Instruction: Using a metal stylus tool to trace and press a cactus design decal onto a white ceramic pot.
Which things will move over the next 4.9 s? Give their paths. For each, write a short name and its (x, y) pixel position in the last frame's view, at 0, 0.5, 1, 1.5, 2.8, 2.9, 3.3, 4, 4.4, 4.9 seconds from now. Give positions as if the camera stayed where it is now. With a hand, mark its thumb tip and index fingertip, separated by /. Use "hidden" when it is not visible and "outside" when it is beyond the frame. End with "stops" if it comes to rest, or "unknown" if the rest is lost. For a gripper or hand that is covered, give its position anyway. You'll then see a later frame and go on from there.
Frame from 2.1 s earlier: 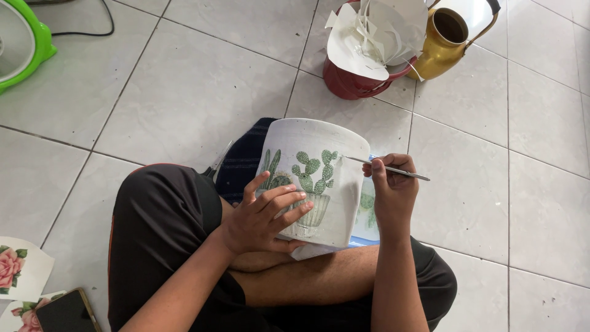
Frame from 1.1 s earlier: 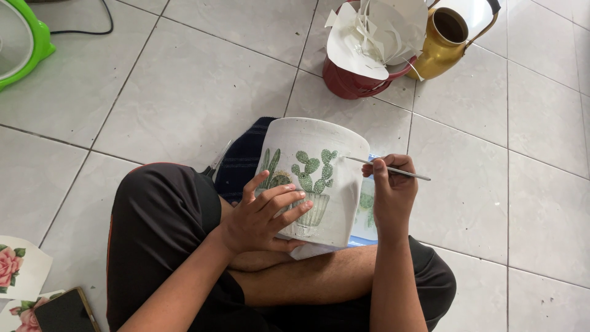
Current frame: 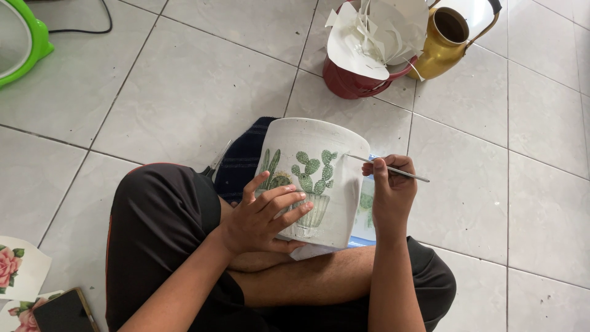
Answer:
slim metal craft knife (stylus tool): (388, 168) (408, 168) (421, 160) (430, 158) (424, 172) (423, 171) (422, 168) (415, 186) (395, 232) (371, 228)
left hand: (308, 244)/(312, 206) (345, 175)/(362, 160) (344, 135)/(352, 148) (417, 29)/(422, 22) (349, 204)/(355, 161) (351, 200)/(353, 154) (351, 202)/(353, 156) (332, 248)/(336, 189) (331, 248)/(348, 184) (332, 251)/(347, 182)
right hand: (378, 160)/(382, 164) (409, 161)/(407, 165) (421, 153)/(418, 161) (429, 150)/(424, 156) (424, 164)/(417, 170) (423, 164)/(419, 170) (421, 161)/(414, 165) (410, 178)/(401, 180) (389, 218)/(387, 210) (366, 222)/(367, 206)

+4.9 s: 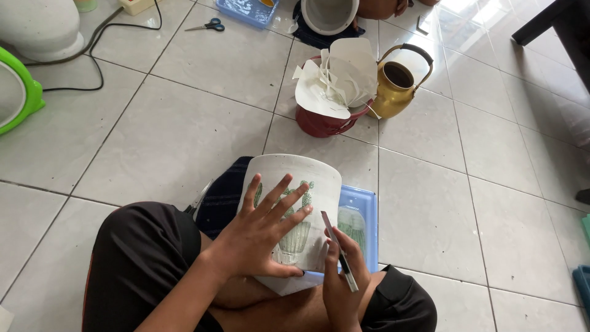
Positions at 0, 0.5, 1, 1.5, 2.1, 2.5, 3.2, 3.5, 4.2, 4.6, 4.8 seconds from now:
slim metal craft knife (stylus tool): (339, 251) (330, 245) (328, 245) (319, 249) (319, 251) (316, 252) (345, 252) (352, 234) (342, 237) stops
left hand: (304, 277)/(312, 208) (304, 276)/(312, 202) (303, 276)/(313, 202) (307, 274)/(313, 203) (305, 273)/(310, 202) (305, 269)/(310, 202) (303, 273)/(317, 196) (305, 269)/(302, 206) (303, 266)/(293, 207) stops
right hand: (334, 246)/(334, 231) (324, 241)/(324, 226) (322, 241)/(323, 227) (314, 243)/(316, 228) (314, 247)/(315, 231) (312, 247)/(314, 233) (339, 245)/(343, 234) (341, 232)/(339, 222) (335, 232)/(334, 233) stops

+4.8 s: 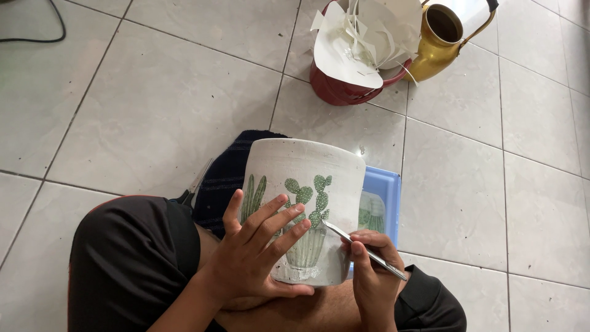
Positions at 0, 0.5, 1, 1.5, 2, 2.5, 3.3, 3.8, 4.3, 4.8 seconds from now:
slim metal craft knife (stylus tool): (364, 250) (363, 250) (363, 249) (367, 242) (369, 231) (369, 227) (379, 256) (345, 275) (344, 276) (334, 285)
left hand: (317, 296)/(307, 222) (315, 297)/(305, 223) (315, 297)/(304, 223) (310, 298)/(300, 222) (304, 299)/(294, 222) (304, 298)/(292, 221) (321, 295)/(318, 231) (326, 298)/(318, 230) (326, 297)/(317, 230) (323, 289)/(319, 234)
right hand: (356, 243)/(354, 243) (354, 243)/(352, 242) (354, 242)/(352, 242) (357, 238)/(357, 238) (357, 228)/(356, 230) (358, 225)/(357, 225) (372, 244)/(360, 235) (339, 266)/(341, 251) (338, 268)/(340, 253) (330, 275)/(333, 263)

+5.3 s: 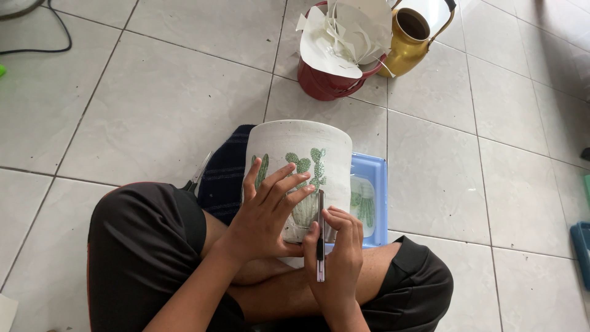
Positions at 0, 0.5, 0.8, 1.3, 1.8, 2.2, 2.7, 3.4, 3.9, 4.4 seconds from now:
white ceramic pot with cactus design: (298, 182) (295, 182) (296, 181) (297, 179) (299, 175) (299, 175) (297, 176) (297, 162) (304, 170) (314, 198)
slim metal craft knife (stylus tool): (321, 235) (317, 238) (380, 224) (364, 206) (359, 205) (359, 205) (357, 204) (359, 183) (376, 185) (383, 195)
left hand: (318, 234)/(313, 189) (318, 241)/(309, 189) (319, 249)/(317, 195) (319, 244)/(313, 196) (320, 239)/(315, 194) (320, 238)/(316, 194) (319, 239)/(313, 195) (310, 225)/(301, 173) (317, 229)/(308, 173) (320, 259)/(307, 200)
right hand: (317, 226)/(323, 218) (313, 229)/(320, 218) (386, 215)/(367, 204) (352, 198)/(351, 198) (348, 193)/(349, 203) (348, 193)/(350, 204) (345, 193)/(347, 203) (357, 169)/(351, 183) (376, 174)/(369, 182) (384, 183)/(378, 192)

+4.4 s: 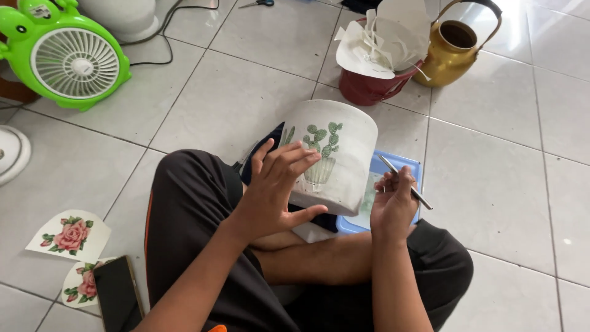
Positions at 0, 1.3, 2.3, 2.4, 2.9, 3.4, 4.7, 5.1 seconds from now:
white ceramic pot with cactus design: (326, 157) (325, 144) (331, 135) stops
slim metal craft knife (stylus tool): (406, 182) (392, 164) (397, 146) (399, 148) (399, 152) (390, 164) (380, 164) (382, 166)
left hand: (329, 212)/(320, 156) (324, 206)/(328, 142) (310, 164)/(327, 118) (309, 159)/(322, 115) (311, 167)/(324, 120) (317, 196)/(332, 146) (323, 189)/(337, 149) (324, 189)/(337, 148)
right hand: (407, 170)/(401, 179) (389, 153)/(383, 161) (400, 138)/(392, 143) (402, 139)/(394, 145) (397, 145)/(392, 147) (384, 159)/(382, 162) (372, 158)/(372, 164) (373, 160)/(374, 164)

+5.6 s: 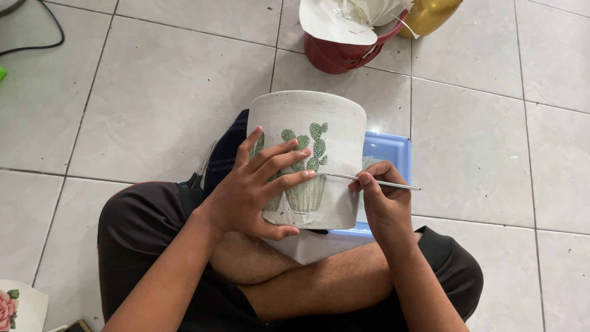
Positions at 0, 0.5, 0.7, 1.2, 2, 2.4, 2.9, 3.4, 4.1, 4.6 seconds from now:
slim metal craft knife (stylus tool): (373, 182) (374, 188) (374, 189) (372, 196) (362, 212) (370, 198) (378, 188) (385, 184) (370, 179) (381, 178)
right hand: (364, 175)/(365, 180) (363, 178)/(367, 187) (365, 180)/(368, 188) (365, 187)/(368, 193) (359, 202)/(359, 212) (361, 189)/(365, 196) (370, 180)/(371, 187) (371, 175)/(375, 180) (351, 171)/(360, 176) (366, 168)/(372, 175)

